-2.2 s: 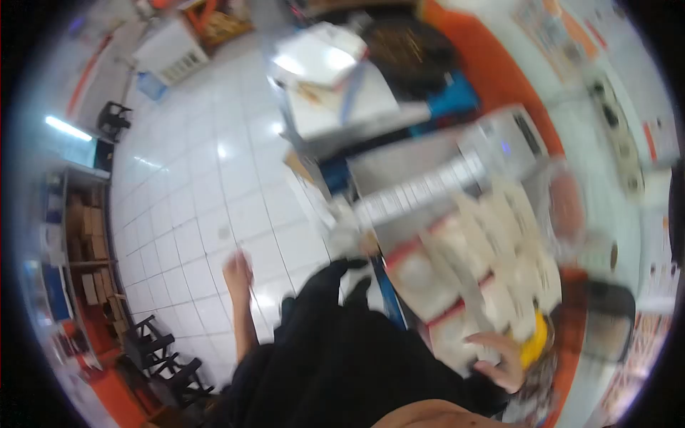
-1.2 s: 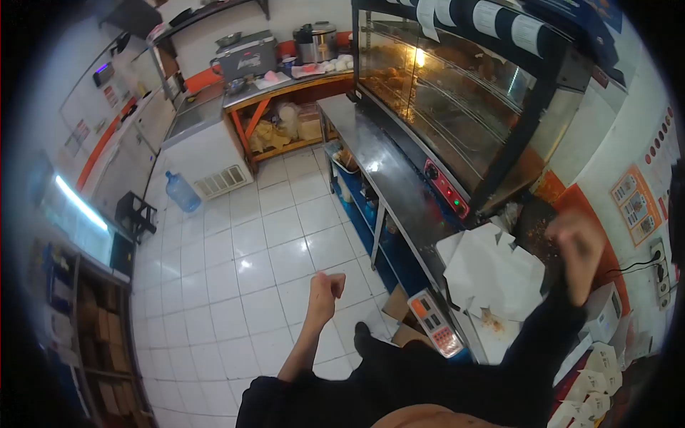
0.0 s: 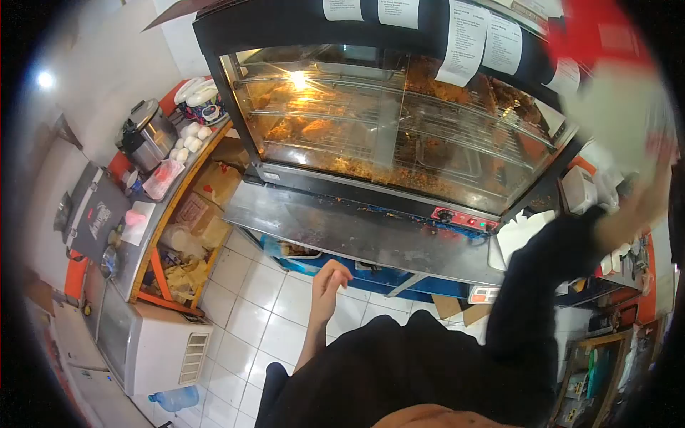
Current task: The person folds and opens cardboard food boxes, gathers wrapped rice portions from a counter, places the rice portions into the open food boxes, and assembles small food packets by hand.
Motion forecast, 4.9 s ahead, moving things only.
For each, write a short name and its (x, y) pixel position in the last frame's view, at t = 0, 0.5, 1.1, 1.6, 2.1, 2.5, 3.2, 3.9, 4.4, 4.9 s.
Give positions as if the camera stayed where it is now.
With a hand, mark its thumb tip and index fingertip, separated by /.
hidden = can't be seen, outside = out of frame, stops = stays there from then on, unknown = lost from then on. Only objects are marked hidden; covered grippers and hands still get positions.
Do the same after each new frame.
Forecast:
red cardboard food box: (610, 86) (420, 284) (389, 274) (372, 282) (374, 291) (387, 271) (455, 253) (458, 241) stops
left hand: (338, 269)/(347, 275) (370, 294)/(370, 295) (380, 303)/(372, 305) (331, 327)/(332, 301) (350, 275)/(360, 265) (385, 271)/(398, 268) (415, 279)/(426, 266) (196, 1)/outside (175, 3)/(188, 4) unknown
right hand: (656, 144)/(658, 137) (483, 275)/(495, 262) (413, 305)/(416, 290) (418, 267)/(414, 249) (388, 316)/(391, 292) (405, 291)/(405, 268) (451, 276)/(444, 276) (413, 299)/(411, 300) (425, 313)/(423, 314) unknown

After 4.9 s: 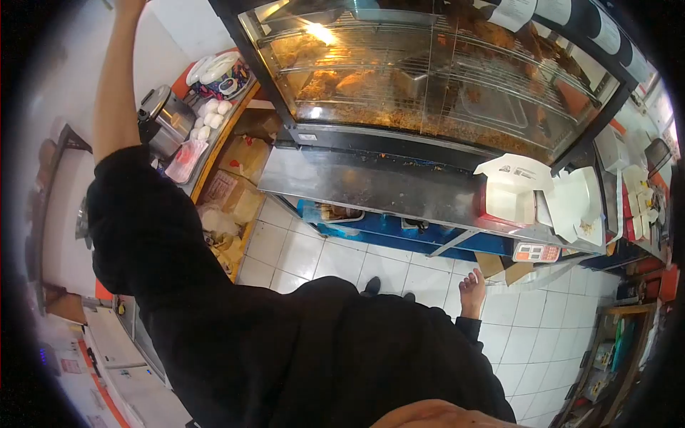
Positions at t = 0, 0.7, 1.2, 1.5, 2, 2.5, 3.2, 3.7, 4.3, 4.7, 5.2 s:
red and green cardboard food box: hidden (305, 262) (337, 223) (318, 232) (375, 222) (385, 186) (402, 227) (414, 201) (352, 226) (351, 220) (372, 211)
red and green cardboard food box: hidden (327, 241) (335, 229) (326, 231) (290, 266) (327, 329) (373, 306) (368, 305) (350, 308) (354, 303) (368, 302)

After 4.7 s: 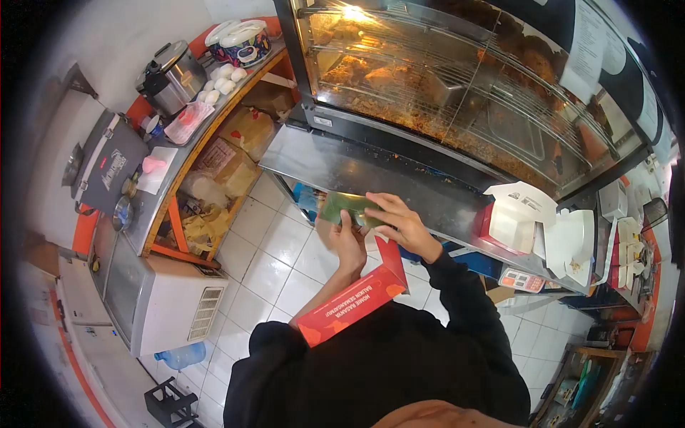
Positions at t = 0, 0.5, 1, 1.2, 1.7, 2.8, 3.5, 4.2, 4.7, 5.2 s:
red and green cardboard food box: (356, 217) (380, 212) (386, 199) (399, 207) (365, 203) (422, 225) (457, 189) stops
red and green cardboard food box: (351, 306) (365, 306) (363, 309) (369, 314) (352, 319) (348, 319) (286, 277) (286, 181) (139, 24) outside
left hand: (342, 211)/(350, 203) (367, 209)/(382, 208) (372, 195)/(378, 189) (374, 193)/(377, 186) (340, 191)/(355, 190) (391, 270)/(404, 263) (298, 234)/(303, 232) (234, 240)/(209, 228) (83, 72)/(92, 63) outside
right hand: (380, 229)/(372, 206) (394, 235)/(387, 216) (414, 232)/(399, 201) (420, 199)/(416, 167) (375, 229)/(368, 206) (426, 254)/(430, 239) (373, 271)/(362, 262) (284, 257)/(280, 226) unknown

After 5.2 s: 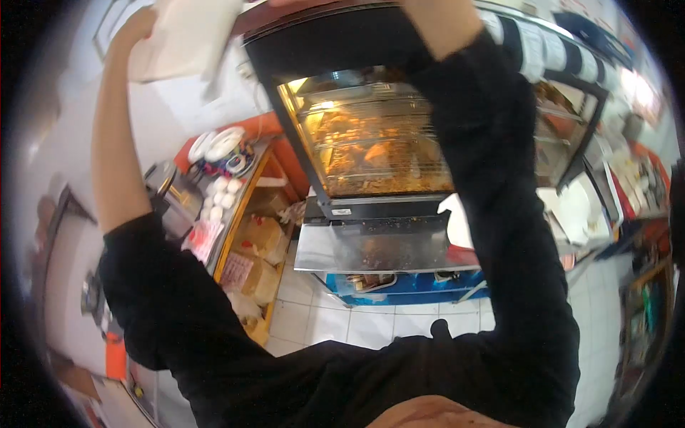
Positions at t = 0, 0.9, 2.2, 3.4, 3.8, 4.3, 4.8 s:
red and green cardboard food box: (187, 37) outside hidden hidden hidden hidden hidden
red and green cardboard food box: (578, 209) (578, 209) (578, 209) (576, 206) (610, 231) (536, 351) (443, 424)
left hand: (156, 53)/(155, 53) (216, 32)/(220, 18) (202, 26)/(203, 21) (559, 234)/(564, 201) (599, 270)/(592, 228) (508, 392)/(516, 384) (473, 427)/(469, 410)
right hand: outside outside (534, 202)/(535, 176) (585, 229)/(586, 232) (580, 272)/(583, 268) (561, 357)/(540, 354) (476, 424)/(485, 410)

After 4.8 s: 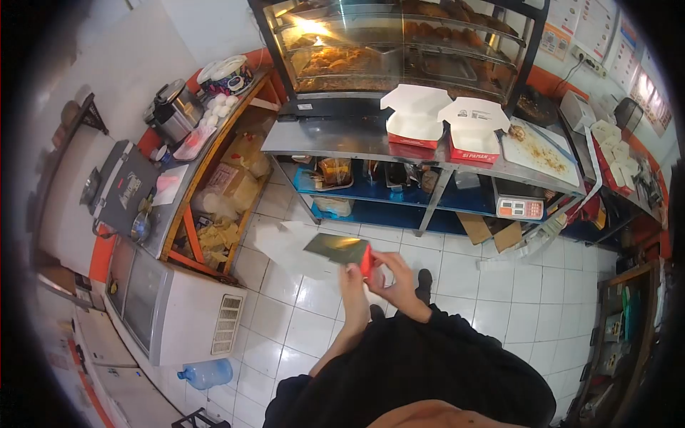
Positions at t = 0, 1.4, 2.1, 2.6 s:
red and green cardboard food box: (326, 254) (314, 178) (382, 108) (385, 107)
left hand: (356, 265)/(359, 250) (296, 186)/(301, 175) (359, 110)/(375, 114) (373, 113)/(385, 119)
right hand: (370, 280)/(376, 253) (352, 224)/(331, 186) (387, 129)/(382, 108) (390, 128)/(388, 110)

